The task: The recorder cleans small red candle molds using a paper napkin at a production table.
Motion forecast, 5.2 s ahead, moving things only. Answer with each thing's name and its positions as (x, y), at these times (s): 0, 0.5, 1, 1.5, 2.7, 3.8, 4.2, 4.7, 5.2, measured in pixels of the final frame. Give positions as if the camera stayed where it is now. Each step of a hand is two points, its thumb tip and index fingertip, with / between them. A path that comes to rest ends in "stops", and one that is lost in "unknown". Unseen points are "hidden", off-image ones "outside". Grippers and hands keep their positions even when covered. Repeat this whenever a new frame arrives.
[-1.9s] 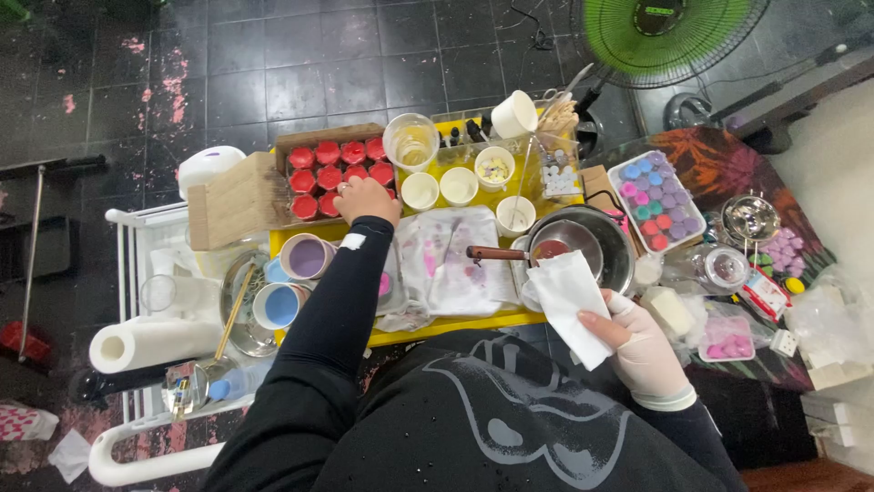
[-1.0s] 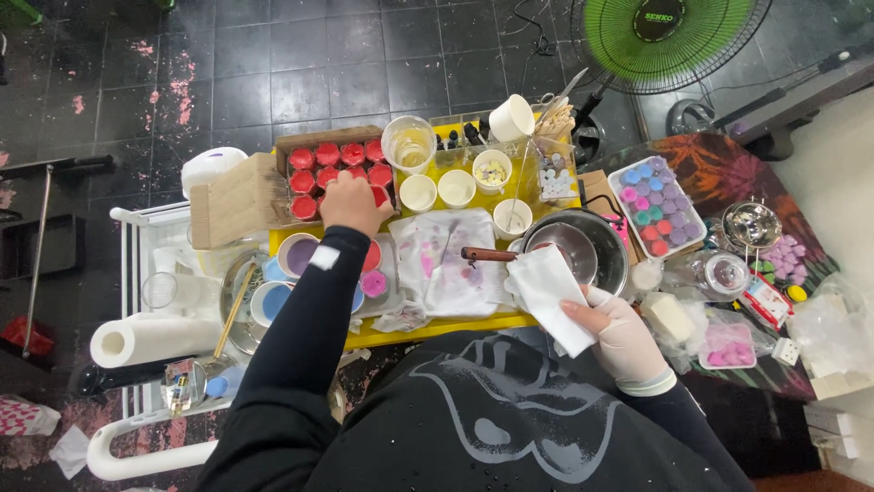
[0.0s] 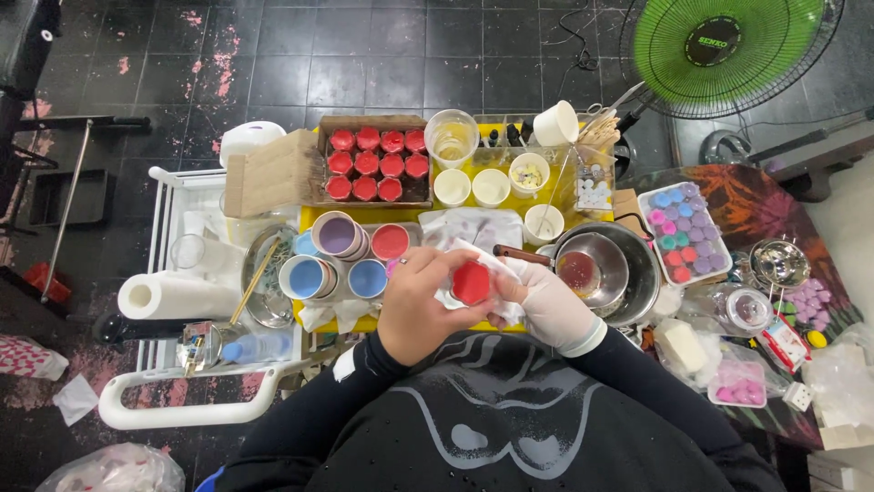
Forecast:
white paper napkin: (489, 277) (481, 259) (472, 279) (471, 320) (460, 311) (547, 291) (587, 303) (581, 301) (568, 299)
small red candle mold: (471, 283) (478, 280) (492, 299) (493, 319) (462, 260) (432, 238) (457, 223) (453, 212) (453, 212)
small plastic spoon: (469, 236) (469, 236) (469, 236) (469, 236) (469, 236) (469, 236) (469, 236) (469, 236) (457, 255)
left hand: (486, 306)/(470, 256) (491, 300)/(479, 247) (496, 318)/(454, 225) (508, 358)/(506, 271) (422, 245)/(485, 227) (443, 256)/(431, 208) (457, 233)/(459, 206) (461, 243)/(453, 224) (460, 271)/(445, 264)
right hand: (504, 275)/(483, 286) (487, 307)/(490, 243) (499, 336)/(467, 277) (519, 339)/(474, 328) (487, 317)/(459, 303) (564, 278)/(529, 282) (607, 293)/(575, 284) (600, 292)/(570, 284) (584, 289)/(554, 285)

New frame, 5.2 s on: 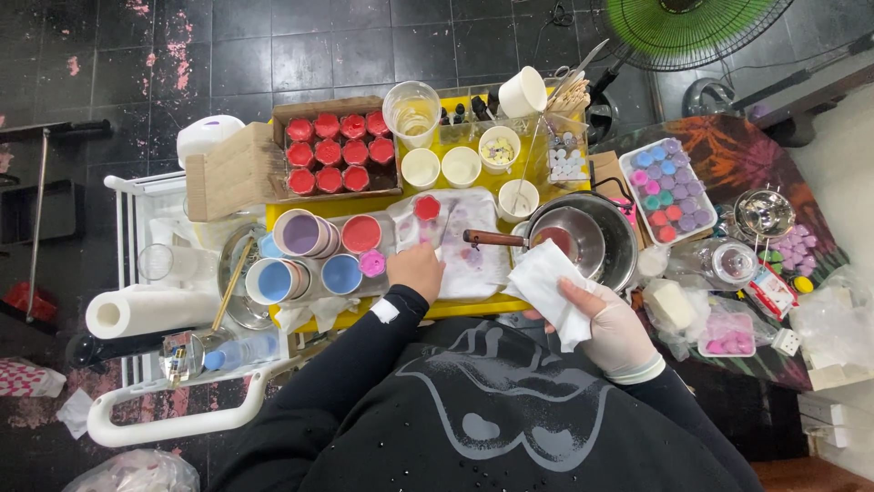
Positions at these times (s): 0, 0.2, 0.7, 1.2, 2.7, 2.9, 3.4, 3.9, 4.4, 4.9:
white paper napkin: (552, 290) (554, 288) (595, 274) (613, 284) (610, 273) (582, 275) (575, 278) (579, 279) (528, 272) (501, 298)
small red candle mold: (355, 179) (355, 179) (355, 179) (355, 179) (355, 179) (355, 179) (378, 200) (402, 222) (427, 245) (474, 303)
small plastic spoon: (437, 251) (435, 254) (393, 210) hidden (464, 176) stops
left hand: (443, 265)/(428, 261) (440, 266)/(427, 266) (396, 228)/(375, 225) (495, 174)/(484, 161) (377, 197)/(364, 200) (341, 180)/(327, 177) (363, 166)/(361, 166) (358, 167)/(351, 171) (425, 269)/(418, 232) (483, 336)/(473, 263)
right hand: (566, 279)/(537, 276) (570, 278)/(542, 271) (616, 267)/(583, 254) (634, 278)/(600, 264) (635, 269)/(604, 258) (601, 266)/(571, 255) (596, 271)/(570, 262) (602, 273)/(575, 264) (537, 266)/(511, 259) (505, 285)/(469, 271)

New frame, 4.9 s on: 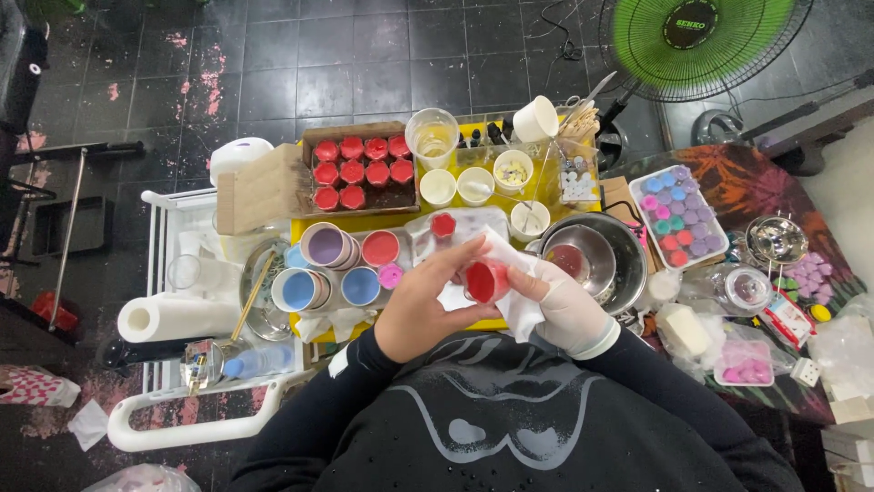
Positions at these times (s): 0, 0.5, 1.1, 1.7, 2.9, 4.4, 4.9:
white paper napkin: (511, 280) (518, 254) (490, 294) (470, 269) (506, 301) (496, 277) (502, 319)
small red candle mold: (485, 282) (481, 273) (461, 276) (477, 287) (486, 290) (453, 273) (488, 316)
left hand: (493, 313)/(484, 242) (475, 289)/(482, 254) (461, 298)/(465, 258) (482, 302)/(461, 221) (486, 302)/(489, 255) (440, 276)/(455, 258) (497, 317)/(494, 310)
right hand: (514, 266)/(480, 256) (523, 261)/(511, 230) (520, 312)/(483, 305) (472, 320)/(463, 252) (523, 283)/(473, 269) (530, 295)/(504, 269) (493, 311)/(478, 311)

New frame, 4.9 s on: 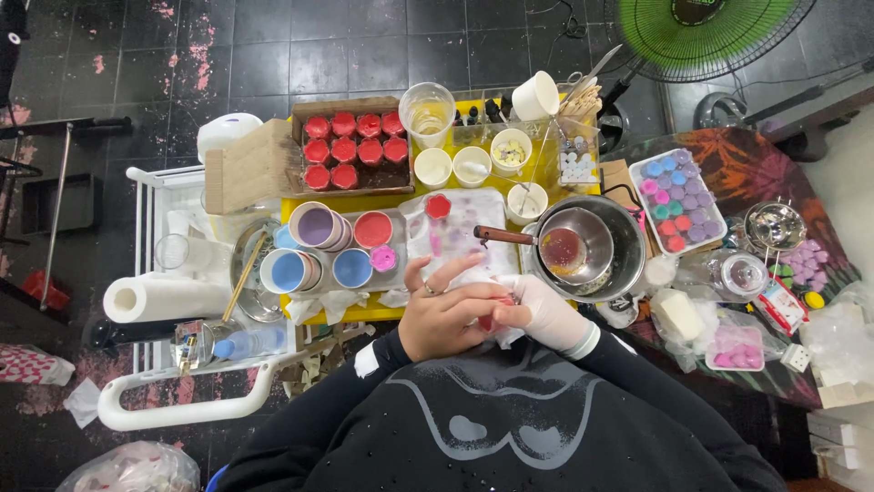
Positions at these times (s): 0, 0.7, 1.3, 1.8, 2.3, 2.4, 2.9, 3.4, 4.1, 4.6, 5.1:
white paper napkin: (505, 317) (559, 318) (552, 313) (539, 316) (550, 312) (546, 310) (521, 243) (448, 250) (478, 286) (527, 237) (502, 333)
small red candle mold: (492, 314) (468, 204) (472, 200) (466, 206) stops
small red candle mold: (370, 152) (370, 152) (370, 152) (370, 152) (378, 145) (377, 143) (437, 237) (457, 278) (500, 282) (490, 260) (492, 286)
left hand: (500, 315)/(497, 308) (473, 212)/(478, 182) (475, 222)/(472, 174) (378, 162)/(355, 140) (384, 162)/(361, 147) (382, 157)/(358, 139) (444, 261)/(431, 224) (469, 301)/(427, 219) (509, 307)/(481, 221) (508, 293)/(470, 209) (480, 327)/(511, 255)
right hand: (497, 310)/(480, 307) (577, 293)/(562, 318) (569, 293)/(550, 310) (553, 298)/(540, 316) (567, 299)/(547, 303) (565, 297)/(548, 304) (526, 251)/(518, 227) (456, 292)/(442, 239) (534, 283)/(501, 291) (537, 253)/(510, 223) (500, 331)/(490, 328)

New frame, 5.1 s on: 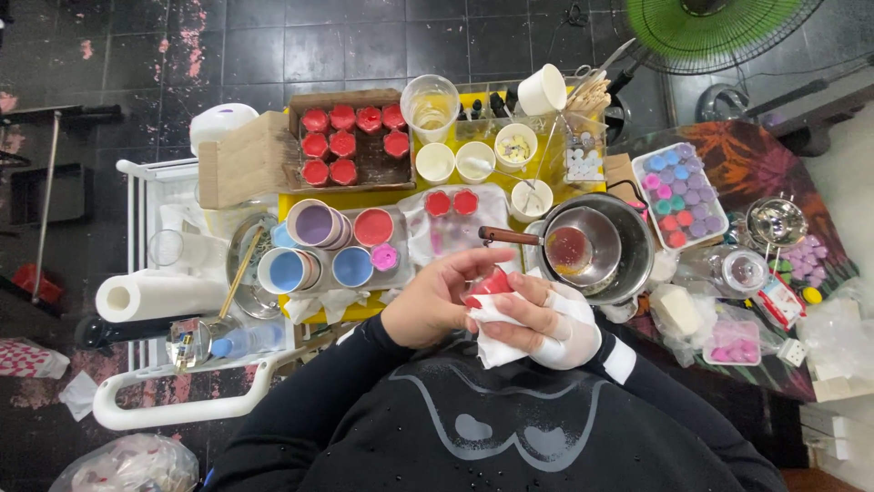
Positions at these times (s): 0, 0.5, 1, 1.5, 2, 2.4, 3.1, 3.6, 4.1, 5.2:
white paper napkin: (498, 332) (513, 281) (516, 274) (554, 278) (549, 284) (539, 286) (545, 287) (525, 263) (482, 221) (576, 274)
small red candle mold: (490, 287) (485, 275) (427, 250) (441, 228) stops
small red candle mold: (343, 171) (343, 171) (343, 171) (343, 171) (343, 171) hidden hidden (422, 191) (482, 257) (508, 269)
left hand: (477, 327)/(509, 254) (491, 294)/(487, 252) (443, 269)/(426, 228) (446, 242)/(437, 211) (403, 202)/(379, 187) (343, 166)/(337, 165) (346, 158)/(337, 157) (435, 211)/(413, 181) (493, 282)/(478, 236) (511, 308)/(518, 232)
right hand: (497, 329)/(487, 328) (521, 271)/(493, 257) (515, 269)/(501, 283) (561, 266)/(541, 270) (560, 270)/(538, 274) (549, 270)/(527, 278) (556, 272)/(535, 275) (532, 255)/(513, 252) (504, 241)/(468, 215) (615, 262)/(585, 257)

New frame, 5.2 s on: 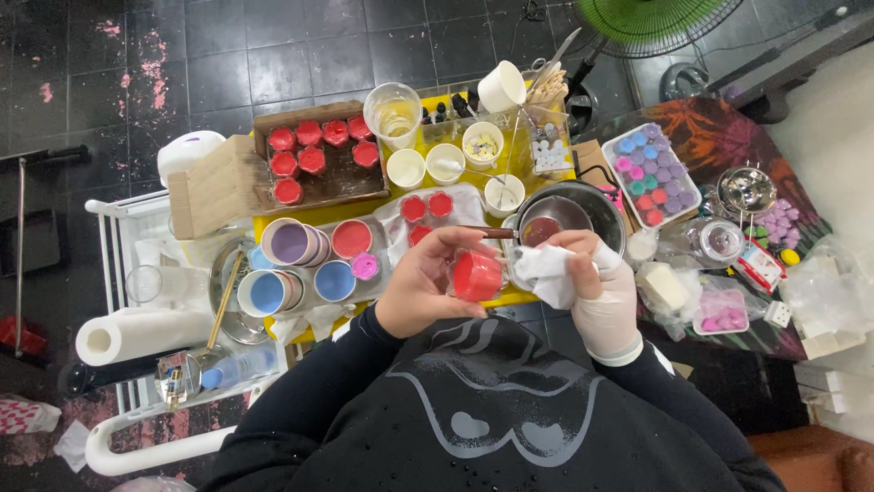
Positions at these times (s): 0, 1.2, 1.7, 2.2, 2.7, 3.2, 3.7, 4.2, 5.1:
white paper napkin: (545, 273) (510, 286) (521, 294) (527, 291) (507, 298) (486, 299) stops
small red candle mold: (475, 276) (517, 245) (533, 247) (539, 246) (521, 251) (497, 254) stops
left hand: (482, 315)/(482, 238) (497, 219)/(526, 243) (513, 221)/(539, 245) (517, 221)/(542, 249) (499, 226)/(528, 246) (474, 232)/(504, 251) stops
right hand: (579, 258)/(552, 255) (520, 261)/(531, 240) (545, 251)/(549, 244) (556, 241)/(558, 238) (569, 224)/(583, 215) (553, 209)/(555, 214) (545, 224)/(556, 209) (564, 207)/(562, 210) (555, 223)/(550, 217)

